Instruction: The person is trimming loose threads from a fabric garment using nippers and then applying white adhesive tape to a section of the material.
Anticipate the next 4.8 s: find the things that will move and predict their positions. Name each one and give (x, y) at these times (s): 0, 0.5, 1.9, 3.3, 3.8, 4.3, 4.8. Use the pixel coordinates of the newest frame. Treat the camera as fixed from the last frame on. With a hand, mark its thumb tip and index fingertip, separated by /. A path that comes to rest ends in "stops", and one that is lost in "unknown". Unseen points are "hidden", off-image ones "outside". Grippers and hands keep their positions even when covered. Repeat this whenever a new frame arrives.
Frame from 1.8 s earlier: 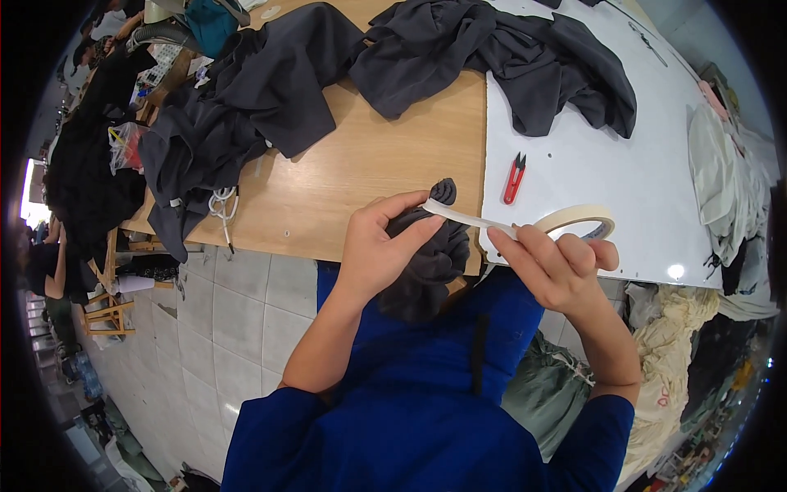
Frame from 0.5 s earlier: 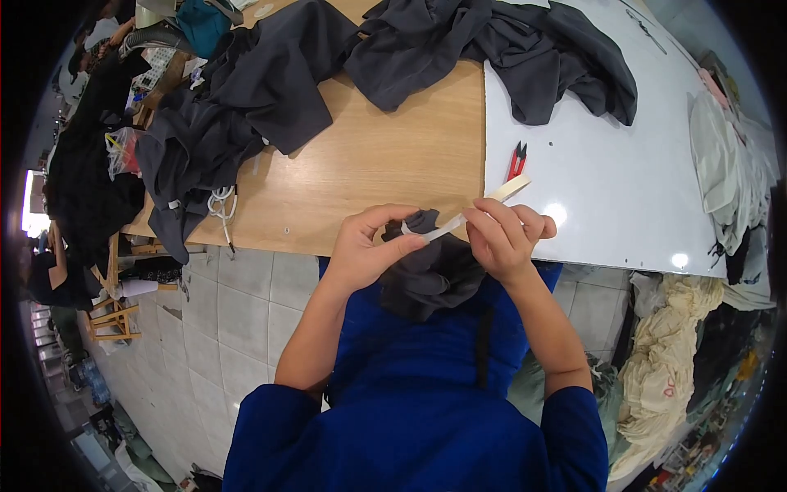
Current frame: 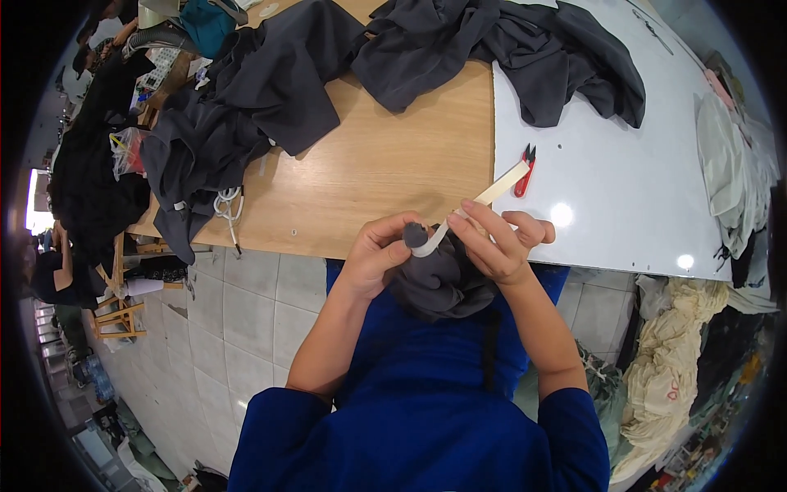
dark grey fabric garment: (440, 280) (449, 311) (403, 230) (405, 237) stops
roll of white masking tape: (498, 188) (448, 186) (347, 128) (477, 162) stops
red thread nippers: (525, 172) (525, 172) (525, 172) (545, 167) (528, 186) stops
left hand: (408, 249)/(425, 230) (401, 279)/(421, 271) (429, 162)/(389, 93) (493, 204)/(482, 182) (492, 226)/(492, 205) (489, 230)/(491, 214) (487, 229)/(490, 213)
right hand: (466, 228)/(453, 220) (437, 262)/(424, 245) (443, 174)/(441, 159) (557, 155)/(559, 172) (528, 173)/(536, 190) stops

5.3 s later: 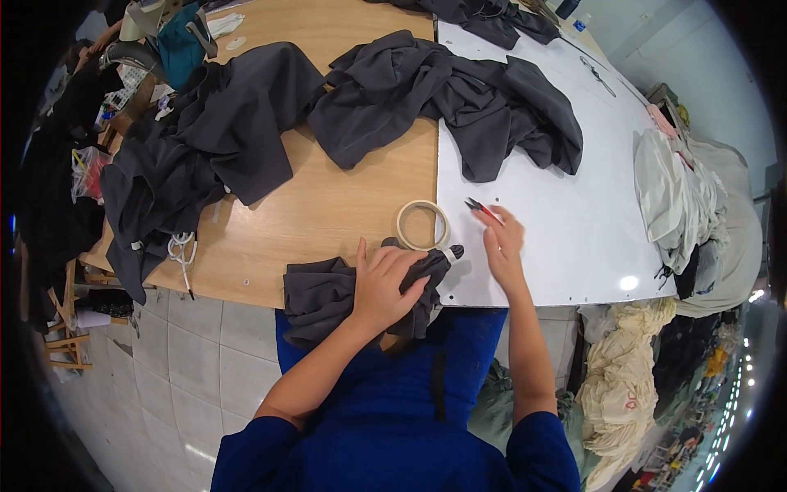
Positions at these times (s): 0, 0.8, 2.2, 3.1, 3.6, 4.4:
dark grey fabric garment: (348, 293) (348, 294) (354, 253) (374, 269) (376, 269) (371, 261)
roll of white masking tape: (422, 226) (422, 226) (528, 231) stops
red thread nippers: (484, 212) (488, 215) (488, 215) (446, 220) (510, 230) (469, 233)
left hand: (425, 279)/(422, 257) (417, 277)/(417, 256) (273, 212)/(286, 201) (343, 321)/(330, 320) (326, 315)/(312, 308) (316, 215)/(312, 210)
right hand: (488, 226)/(484, 216) (466, 239)/(442, 256) (521, 248)/(525, 236) (430, 230)/(434, 218) (485, 227)/(481, 236) (461, 243)/(453, 230)

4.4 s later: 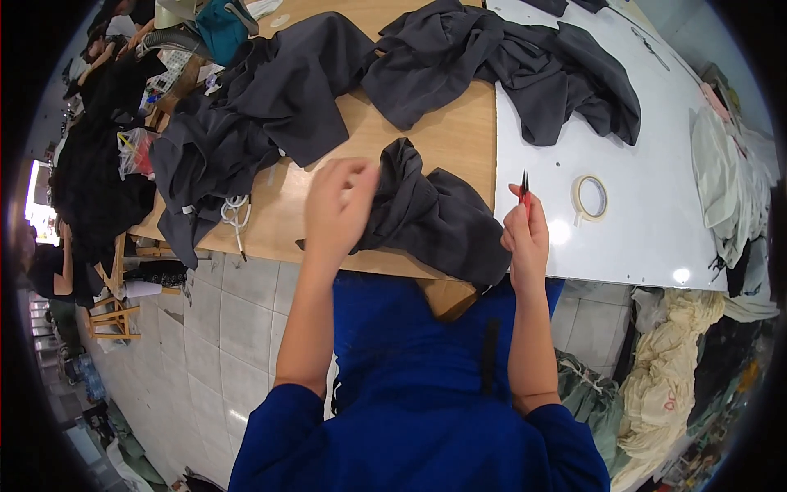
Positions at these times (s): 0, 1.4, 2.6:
red thread nippers: (525, 194) (502, 219) (461, 242)
left hand: (367, 172)/(364, 169) (406, 215)/(399, 196) (378, 221)/(362, 211)
right hand: (517, 204)/(509, 191) (476, 218)/(496, 195) (446, 238)/(440, 225)

